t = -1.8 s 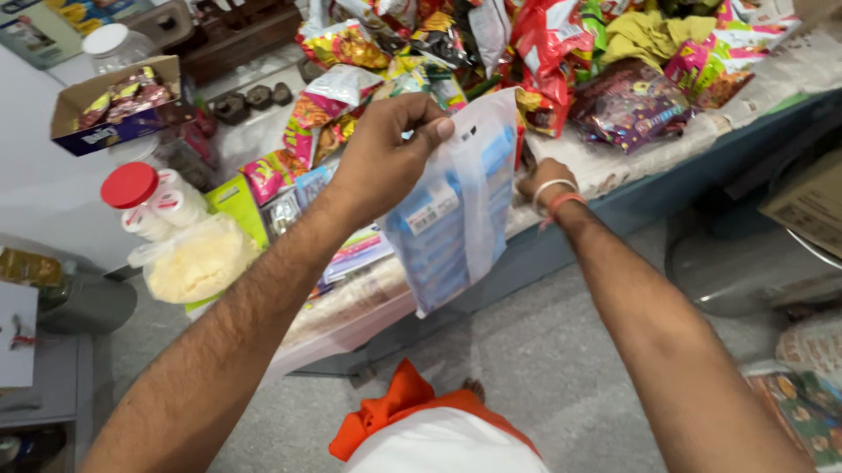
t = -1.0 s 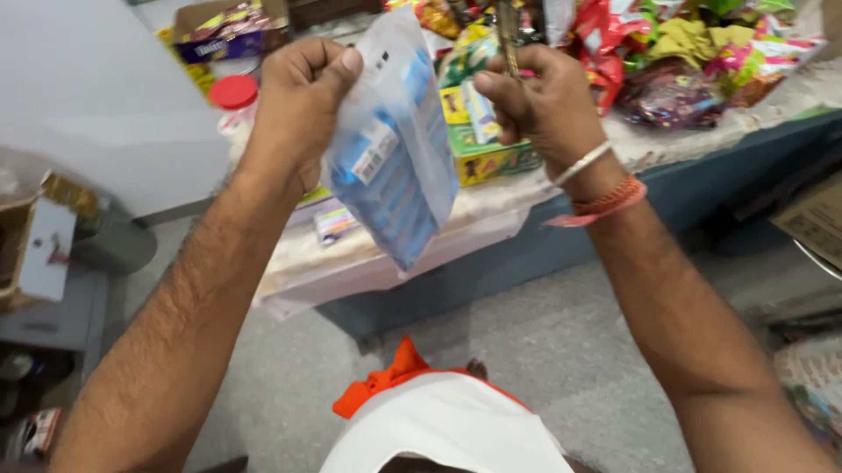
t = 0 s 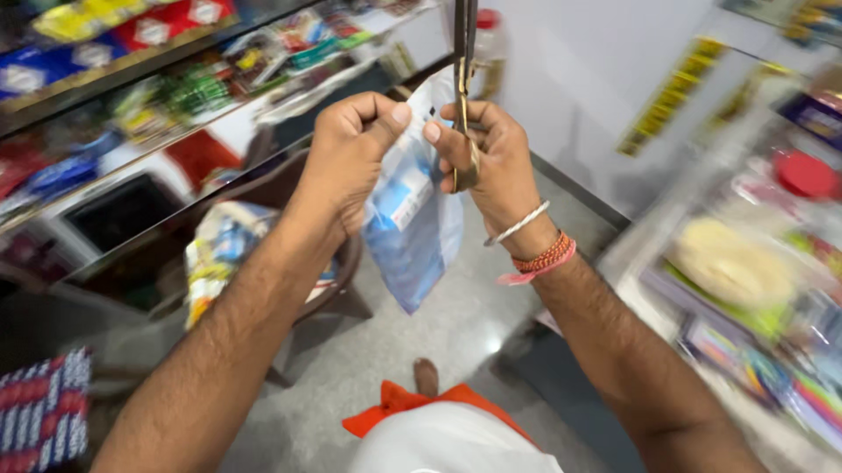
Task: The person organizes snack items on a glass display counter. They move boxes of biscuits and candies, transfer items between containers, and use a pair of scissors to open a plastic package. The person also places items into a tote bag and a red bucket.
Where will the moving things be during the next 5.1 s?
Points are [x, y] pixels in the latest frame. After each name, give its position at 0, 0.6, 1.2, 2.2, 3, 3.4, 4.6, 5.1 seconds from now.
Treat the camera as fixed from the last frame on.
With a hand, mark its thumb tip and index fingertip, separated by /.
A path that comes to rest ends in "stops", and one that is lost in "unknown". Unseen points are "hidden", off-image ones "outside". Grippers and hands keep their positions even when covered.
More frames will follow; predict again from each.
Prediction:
translucent plastic package of blue snack packets: [413, 210] [187, 160] [20, 188] outside outside outside outside outside
large brass-handled scissors: [463, 85] [183, 57] [63, 120] [38, 90] outside outside outside outside
left hand: [406, 108]/[409, 123] [110, 85]/[128, 99] outside outside outside outside outside outside
right hand: [430, 130]/[442, 117] [179, 119]/[189, 106] [38, 173]/[69, 163] [0, 122]/[37, 119] outside outside outside outside

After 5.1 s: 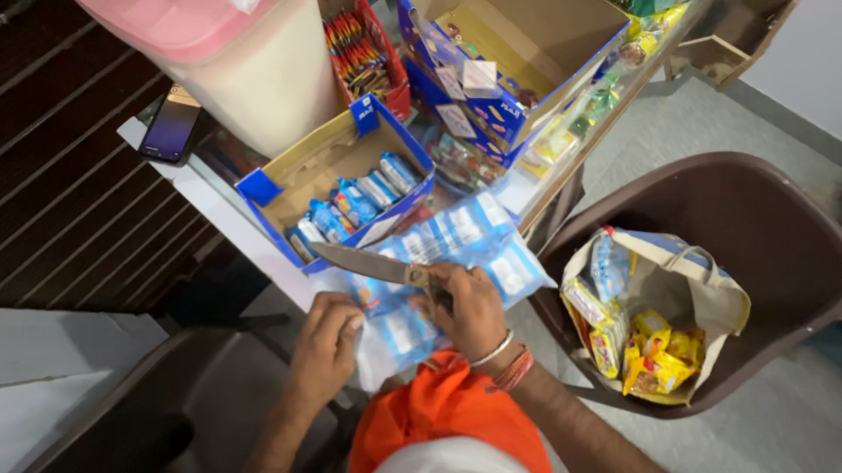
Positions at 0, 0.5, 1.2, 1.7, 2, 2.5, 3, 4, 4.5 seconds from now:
large brass-handled scissors: [408, 273] [382, 240] [391, 247] [392, 242] [391, 244] [395, 242] [390, 246] [385, 263] [382, 264]
open blue Elmore candy box: [338, 184] [338, 184] [338, 184] [338, 184] [338, 184] [338, 184] [338, 184] [330, 228] [322, 234]
left hand: [358, 317]/[357, 314] [360, 288]/[353, 297] [357, 257]/[348, 262] [358, 257]/[347, 266] [358, 257]/[346, 272] [362, 259]/[349, 273] [357, 260]/[348, 270] [335, 256]/[302, 263] [325, 247]/[291, 250]
right hand: [411, 303]/[432, 270] [411, 274]/[422, 246] [404, 275]/[424, 250] [406, 274]/[425, 246] [407, 278]/[424, 249] [412, 274]/[426, 247] [412, 278]/[422, 250] [406, 291]/[414, 263] [405, 292]/[411, 264]

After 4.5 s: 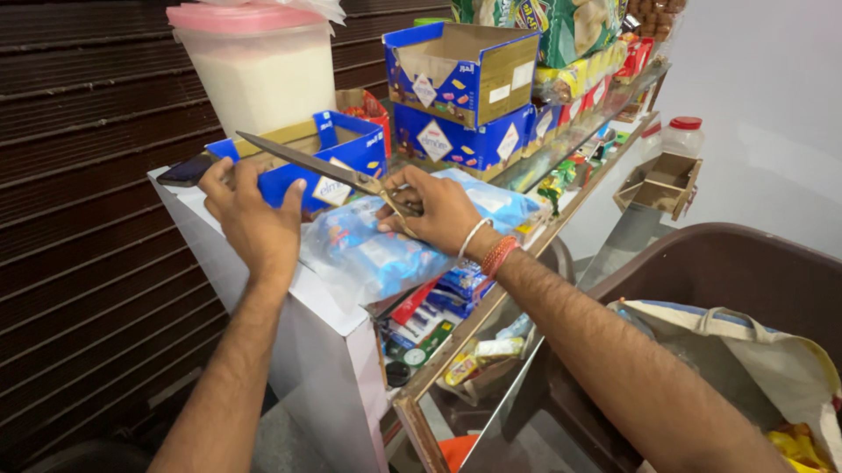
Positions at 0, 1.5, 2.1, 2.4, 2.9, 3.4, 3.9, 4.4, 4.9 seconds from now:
translucent plastic package of blue snack packets: [408, 236] [400, 221] [400, 225] stops
large brass-handled scissors: [359, 181] [395, 295] [443, 336] [436, 337] [379, 306] [381, 309] [375, 307] [368, 304] [355, 290]
left hand: [304, 188]/[268, 170] [296, 285]/[293, 258] [314, 282]/[313, 267] [316, 271]/[315, 258] [319, 289]/[320, 278] [337, 298]/[336, 287] [336, 302]/[340, 291] [336, 307]/[340, 296] [340, 310]/[343, 303]
right hand: [384, 228]/[391, 193] [418, 333]/[430, 353] [484, 339]/[485, 388] [470, 333]/[472, 385] [393, 289]/[404, 352] [402, 296]/[408, 357] [397, 313]/[413, 361] [385, 312]/[403, 357] [372, 294]/[395, 342]

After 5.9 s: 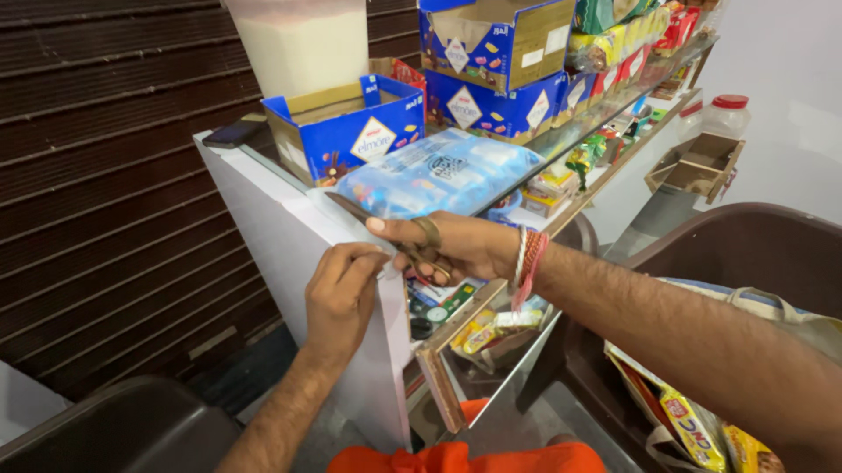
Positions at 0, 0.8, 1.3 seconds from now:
right hand: [379, 223]/[404, 268] [379, 237]/[409, 266] [380, 244]/[418, 266]

